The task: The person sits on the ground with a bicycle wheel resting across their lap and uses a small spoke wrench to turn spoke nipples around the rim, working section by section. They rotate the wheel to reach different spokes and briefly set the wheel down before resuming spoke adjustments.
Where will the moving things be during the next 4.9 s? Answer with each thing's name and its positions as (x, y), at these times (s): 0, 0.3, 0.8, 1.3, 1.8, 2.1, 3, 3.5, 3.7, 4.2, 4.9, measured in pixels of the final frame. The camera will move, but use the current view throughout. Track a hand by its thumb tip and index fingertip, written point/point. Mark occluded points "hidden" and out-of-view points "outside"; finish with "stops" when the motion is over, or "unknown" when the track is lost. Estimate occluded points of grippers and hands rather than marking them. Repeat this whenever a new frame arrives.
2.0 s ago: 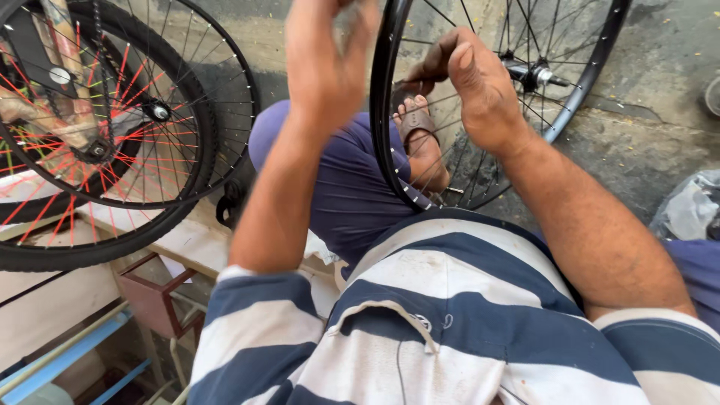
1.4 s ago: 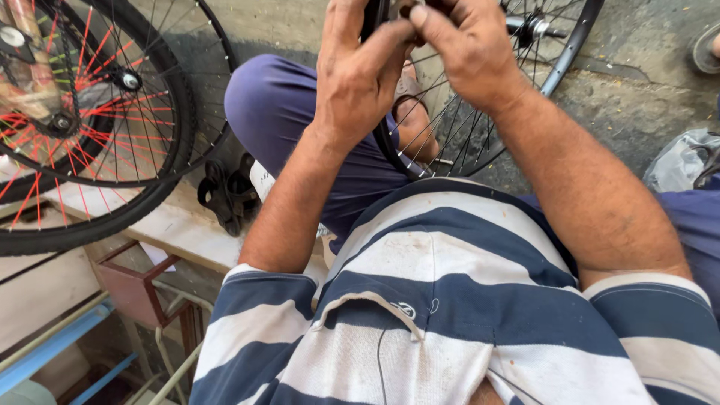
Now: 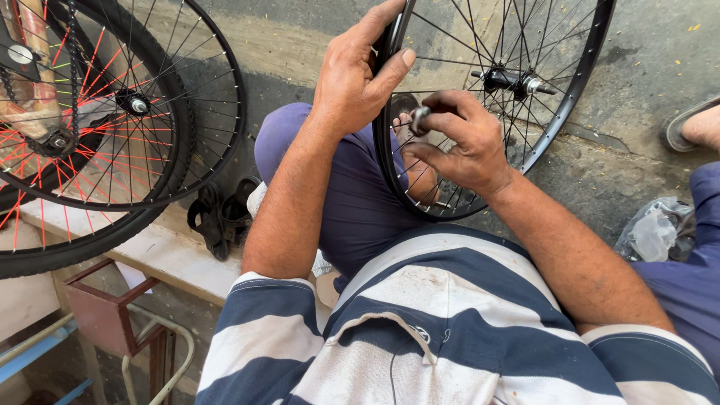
black spoked bicycle wheel without tire: (509, 81) (508, 82) (511, 84) (511, 86) (521, 100) (524, 112) (562, 202) (615, 116) (603, 94) (688, 85) (594, 131)
small round metal spoke wrench: (420, 120) (414, 123) (403, 119) (405, 108) (411, 130) (418, 143) hidden hidden hidden hidden hidden
left hand: (411, 54)/outside (412, 54)/(405, 1) (416, 56)/(408, 6) (409, 54)/(400, 9) (434, 58)/(433, 18) (446, 61)/(425, 2) (590, 231)/(632, 138) (637, 56)/(604, 34) (636, 18)/(599, 38) (673, 5)/outside (602, 70)/(560, 94)
right hand: (411, 144)/(417, 122) (411, 144)/(414, 127) (406, 120)/(396, 110) (397, 147)/(402, 134) (412, 162)/(402, 137) (412, 162)/(416, 130) (715, 151)/(700, 139) (645, 89)/(636, 75) (648, 56)/(621, 64) outside/(699, 55) (656, 99)/(633, 101)

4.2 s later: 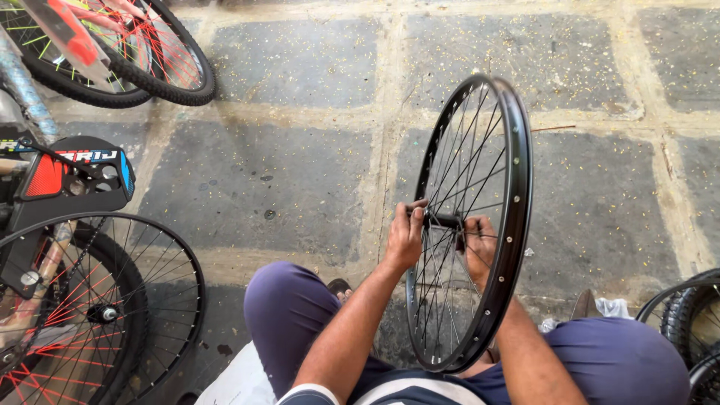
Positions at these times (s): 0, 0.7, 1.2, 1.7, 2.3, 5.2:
black spoked bicycle wheel without tire: (456, 222) (445, 261) (447, 257) (447, 256) (465, 250) hidden
black spoked bicycle wheel without tire: (97, 314) (97, 314) (97, 314) (97, 314) (97, 314) (51, 319)
left hand: (424, 193)/(423, 192) (429, 229)/(422, 249) (429, 225)/(421, 243) (431, 223)/(420, 240) (500, 311)/(498, 253) outside
right hand: (463, 199)/(453, 210) (455, 234)/(453, 241) (457, 235)/(450, 245) (456, 233)/(448, 247) (460, 241)/(444, 245) (471, 194)/(472, 195)

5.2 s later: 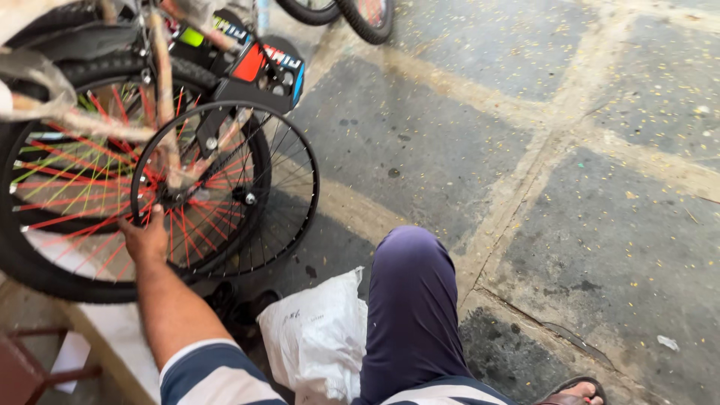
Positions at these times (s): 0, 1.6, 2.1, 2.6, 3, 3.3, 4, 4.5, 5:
black spoked bicycle wheel without tire: (227, 191) (632, 304) (637, 327) (553, 300) (547, 297) (545, 305) (537, 303) stops
small round metal spoke wrench: hidden hidden hidden hidden (571, 293) (538, 294) (531, 299) (523, 300) (519, 301)
left hand: (164, 177)/(98, 197) (674, 310)/(660, 272) (605, 345)/(601, 304) (540, 267)/(528, 235) (521, 249)/(505, 227) (522, 240)/(494, 230) (512, 237)/(499, 220) (507, 238)/(487, 237) (498, 246)/(494, 223)

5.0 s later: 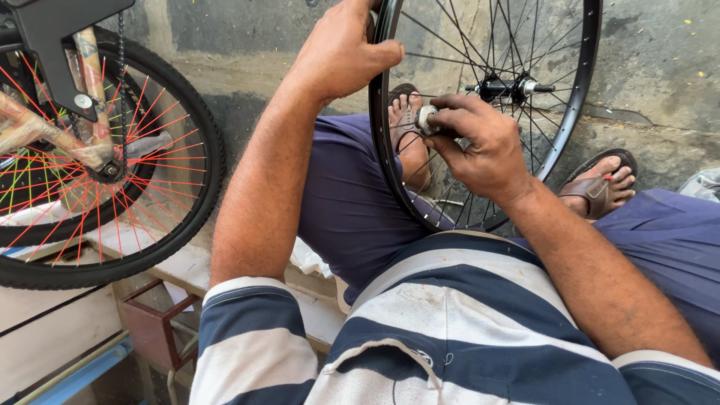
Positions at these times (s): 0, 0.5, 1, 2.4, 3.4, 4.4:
small round metal spoke wrench: (428, 119) (427, 126) (404, 137) (401, 146) (403, 167) (413, 142)
left hand: (391, 50)/(380, 13) (408, 18)/(399, 11) (403, 39)/(390, 30) (397, 41)/(385, 25) (390, 18)/(371, 25) (402, 55)/(386, 60)
right hand: (428, 138)/(431, 118) (421, 149)/(429, 129) (414, 144)/(408, 137) (407, 158)/(409, 138) (406, 181)/(402, 164) (413, 155)/(409, 131)

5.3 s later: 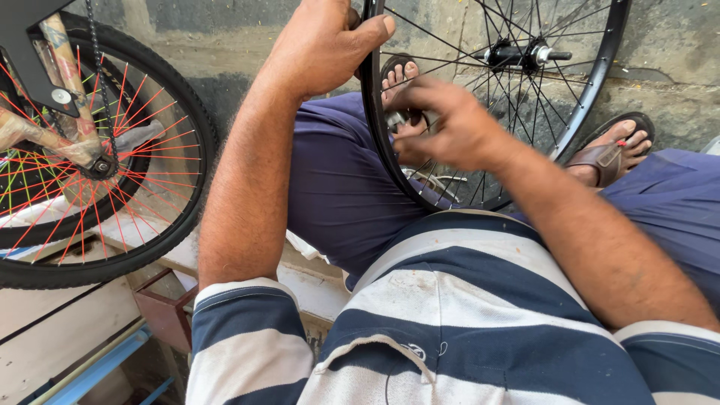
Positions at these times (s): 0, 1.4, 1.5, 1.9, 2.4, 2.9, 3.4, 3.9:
small round metal spoke wrench: (396, 120) (390, 136) (396, 151) (404, 125) (405, 135) stops
right hand: (400, 143)/(396, 116) (401, 154)/(397, 139) (403, 166)/(398, 152) (410, 143)/(406, 129) (401, 148)/(398, 115) (401, 157)/(394, 123) (405, 149)/(400, 129) (408, 155)/(398, 120)

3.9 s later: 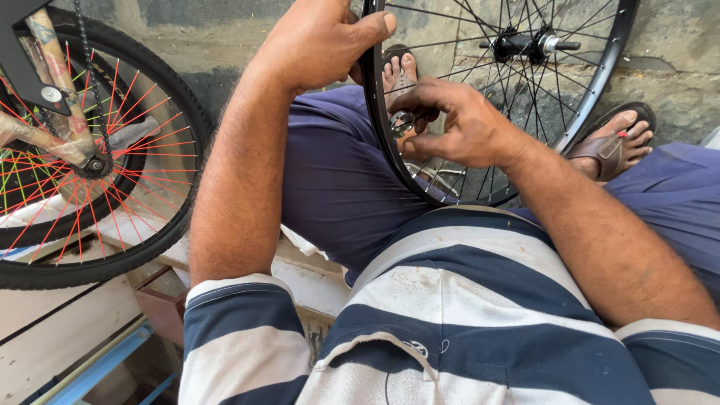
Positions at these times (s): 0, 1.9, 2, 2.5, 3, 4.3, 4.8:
black spoked bicycle wheel without tire: (523, 45) (511, 46) (506, 46) (507, 49) (515, 45) stops
small round metal spoke wrench: (402, 123) (391, 128) (389, 130) (398, 116) (400, 123) (395, 126) (394, 123)
left hand: (393, 20)/(372, 42) (377, 1)/(362, 1) outside (381, 27)/(361, 16) (386, 25)/(367, 12) (387, 27)/(369, 25) (387, 28)/(366, 17)
right hand: (408, 147)/(397, 110) (403, 148)/(394, 126) (402, 149)/(398, 130) (404, 134)/(401, 116) (394, 138)/(393, 111) (395, 141)/(389, 114) (398, 126)/(395, 113)

